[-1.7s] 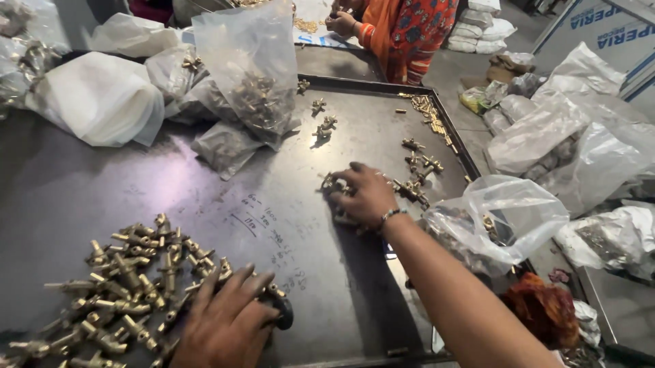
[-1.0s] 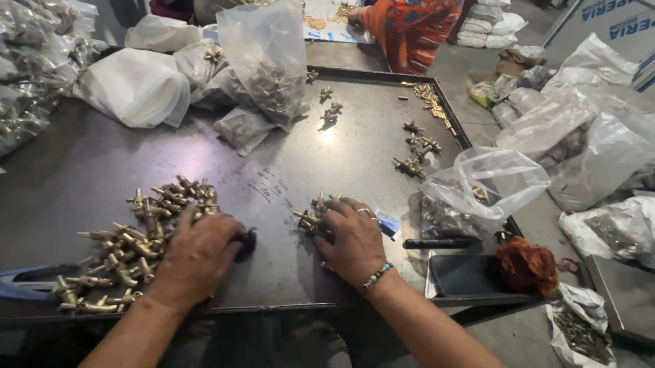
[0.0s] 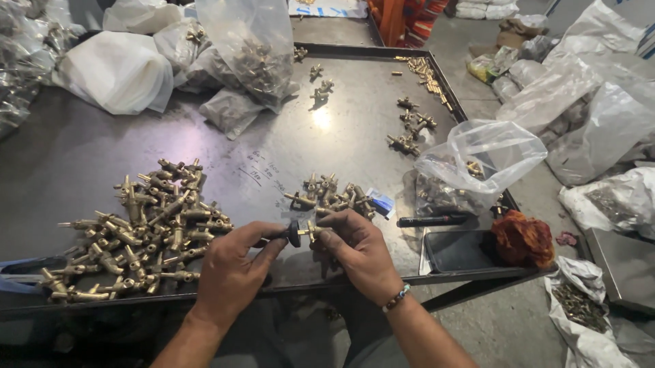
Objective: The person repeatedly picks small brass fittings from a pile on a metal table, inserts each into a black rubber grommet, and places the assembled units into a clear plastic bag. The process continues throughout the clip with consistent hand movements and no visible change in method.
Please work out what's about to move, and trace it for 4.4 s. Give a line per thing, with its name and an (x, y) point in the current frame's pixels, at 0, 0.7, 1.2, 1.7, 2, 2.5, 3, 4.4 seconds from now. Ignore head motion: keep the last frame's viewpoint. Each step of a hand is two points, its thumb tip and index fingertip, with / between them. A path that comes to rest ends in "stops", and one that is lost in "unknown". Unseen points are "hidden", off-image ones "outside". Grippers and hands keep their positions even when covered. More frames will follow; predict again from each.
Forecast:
black round knob: (293, 233) (294, 239) (289, 234) (282, 219) (289, 228) (288, 235) (278, 219) (293, 232)
brass valve fitting: (314, 233) (309, 240) (251, 213) hidden hidden hidden hidden hidden
brass valve fitting: hidden hidden hidden (314, 205) (308, 226) (303, 233) (306, 209) (253, 198)
left hand: (282, 243)/(281, 230) (284, 250)/(283, 235) (279, 244)/(276, 232) (274, 233)/(271, 220) (280, 239)/(280, 224) (277, 238)/(281, 231) (271, 232)/(263, 220) (284, 243)/(283, 228)
right hand: (325, 234)/(321, 227) (314, 240)/(314, 233) (303, 198)/(303, 169) (315, 210)/(314, 203) (316, 233)/(313, 222) (310, 237)/(304, 224) (308, 205)/(303, 206) (325, 229)/(317, 230)

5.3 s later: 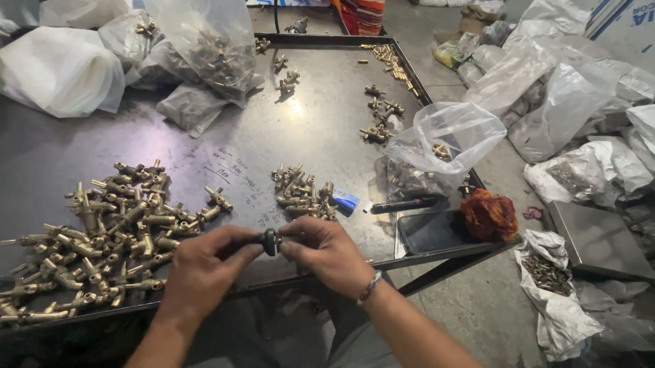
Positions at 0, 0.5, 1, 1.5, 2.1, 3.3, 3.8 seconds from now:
black round knob: (268, 241) (260, 239) (256, 232) (252, 228) (252, 226) (227, 220) (243, 225)
brass valve fitting: hidden hidden hidden (262, 169) (276, 223) hidden (174, 192)
left hand: (257, 250)/(255, 236) (249, 250)/(245, 236) (249, 244)/(242, 233) (243, 243)/(236, 229) (242, 238)/(239, 223) (226, 233)/(212, 225) (239, 240)/(229, 228)
right hand: (282, 245)/(277, 240) (279, 231)/(285, 246) (283, 178)/(276, 167) (257, 183)/(262, 182) (285, 224)/(283, 218) (268, 184)/(261, 162) (292, 184)/(296, 182)

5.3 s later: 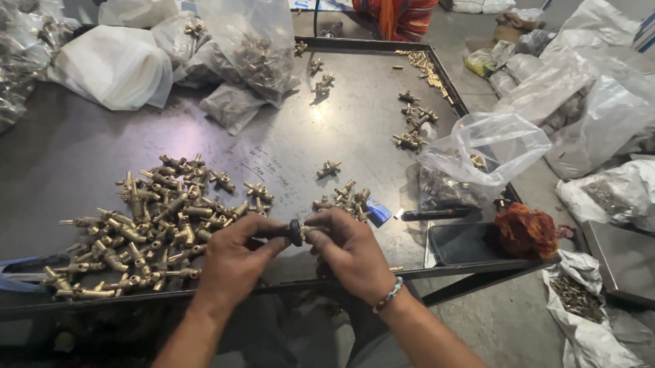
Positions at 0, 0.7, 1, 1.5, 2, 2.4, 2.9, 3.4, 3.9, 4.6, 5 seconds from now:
black round knob: (294, 232) (288, 222) (290, 222) (293, 225) (289, 234) (294, 229) (283, 211) (283, 217) (299, 229) (293, 222) (295, 221)
brass valve fitting: (311, 231) (228, 165) stops
brass valve fitting: (329, 170) (325, 173) (330, 176) (321, 221) (310, 234) (313, 229) (303, 201) hidden hidden hidden hidden
brass valve fitting: hidden hidden hidden hidden hidden hidden hidden hidden (342, 183) (313, 219) (314, 219)
left hand: (285, 244)/(284, 229) (282, 236)/(274, 224) (285, 234)/(277, 223) (284, 237)/(282, 226) (279, 230)/(284, 224) (284, 236)/(288, 219) (275, 226)/(267, 216) (277, 230)/(268, 220) (289, 241)/(284, 228) (284, 236)/(281, 223) (287, 233)/(283, 218)
right hand: (312, 236)/(309, 225) (332, 179)/(318, 160) (326, 177)/(334, 172) (327, 226)/(323, 209) (312, 247)/(312, 234) (316, 231)/(316, 220) (299, 199)/(300, 198) (331, 175)/(319, 162) (346, 189)/(334, 182) (323, 215)/(316, 218) (322, 215)/(316, 225)

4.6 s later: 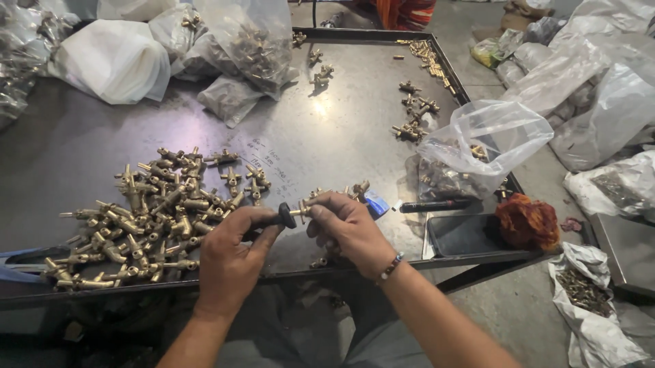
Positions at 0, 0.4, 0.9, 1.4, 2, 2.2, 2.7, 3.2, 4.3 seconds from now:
black round knob: (286, 215) (287, 214) (291, 214) (314, 220) (312, 227) (322, 227) (291, 214) (304, 220) (280, 208)
brass valve fitting: (306, 212) (307, 211) (312, 212) (326, 215) (334, 222) (337, 219) (343, 172) hidden hidden
brass valve fitting: (321, 262) (321, 262) (321, 262) (321, 262) (321, 262) (321, 262) (321, 262) (315, 256) (298, 198)
left hand: (277, 228)/(272, 215) (280, 225)/(275, 210) (284, 225)/(280, 211) (307, 233)/(304, 217) (301, 233)/(301, 226) (313, 238)/(309, 223) (289, 225)/(280, 220) (296, 228)/(291, 222) (272, 222)/(268, 209)
right hand: (317, 207)/(309, 210) (316, 207)/(310, 217) (319, 203)/(313, 217) (334, 207)/(328, 221) (341, 230)/(332, 225) (337, 214)/(333, 228) (342, 165)/(335, 177) (327, 258)/(315, 249) (315, 193)/(309, 188)

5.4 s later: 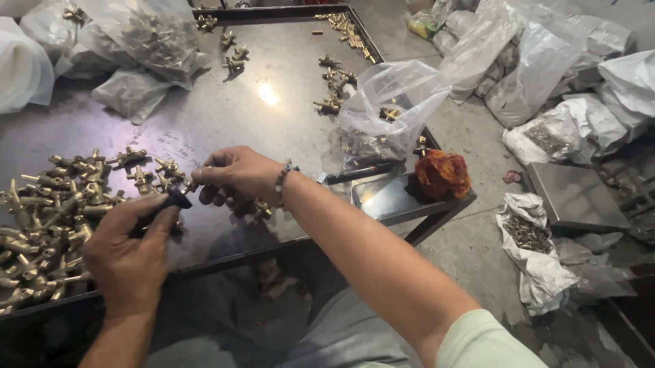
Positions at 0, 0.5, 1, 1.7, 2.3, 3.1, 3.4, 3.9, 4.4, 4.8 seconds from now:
black round knob: (177, 198) (150, 216) (158, 201) (168, 204) (126, 193) (151, 210) (172, 206) (144, 200) (179, 204) (185, 209)
brass valve fitting: (195, 183) (168, 205) (176, 189) hidden hidden hidden hidden hidden hidden hidden
brass valve fitting: hidden hidden hidden hidden (130, 173) (170, 192) (194, 196) hidden hidden hidden
brass valve fitting: hidden hidden hidden hidden hidden hidden hidden hidden (213, 188) (213, 202)
left hand: (173, 212)/(162, 199) (136, 207)/(143, 206) (152, 215)/(140, 204) (162, 215)/(148, 207) (115, 206)/(106, 206) (136, 206)/(142, 203) (163, 218)/(151, 206) (144, 210)/(127, 205) (172, 218)/(164, 206) (177, 219)/(173, 204)
right hand: (195, 173)/(202, 184) (175, 204)/(174, 195) (174, 181)/(177, 186) (229, 185)/(222, 182) (138, 169)/(133, 166) (171, 200)/(163, 191) (188, 188)/(189, 191) (228, 211)/(212, 196) (217, 184)/(218, 181) (219, 201)/(214, 194)

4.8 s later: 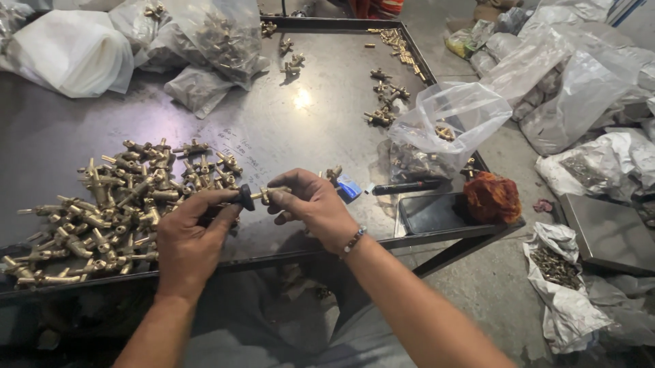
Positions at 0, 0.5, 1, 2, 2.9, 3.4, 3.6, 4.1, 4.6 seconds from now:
black round knob: (245, 197) (241, 204) (247, 193) (236, 191) (240, 194) (251, 186) (263, 156) (257, 150) (221, 157)
brass valve fitting: hidden hidden hidden (326, 162) (260, 192) (271, 187) (281, 160) (274, 148) hidden
left hand: (237, 207)/(235, 192) (230, 203)/(235, 197) (238, 207)/(231, 193) (230, 204)/(220, 195) (229, 205)/(226, 193) (243, 192)/(243, 182) (253, 162)/(253, 147) (253, 156)/(250, 145) (217, 168)/(203, 160)
right hand: (276, 193)/(270, 186) (265, 206)/(260, 196) (261, 180)/(260, 184) (336, 165)/(329, 159) (271, 193)/(261, 185) (279, 179)/(271, 179) (289, 156)/(282, 160) (279, 145)/(273, 142) (292, 175)/(303, 166)

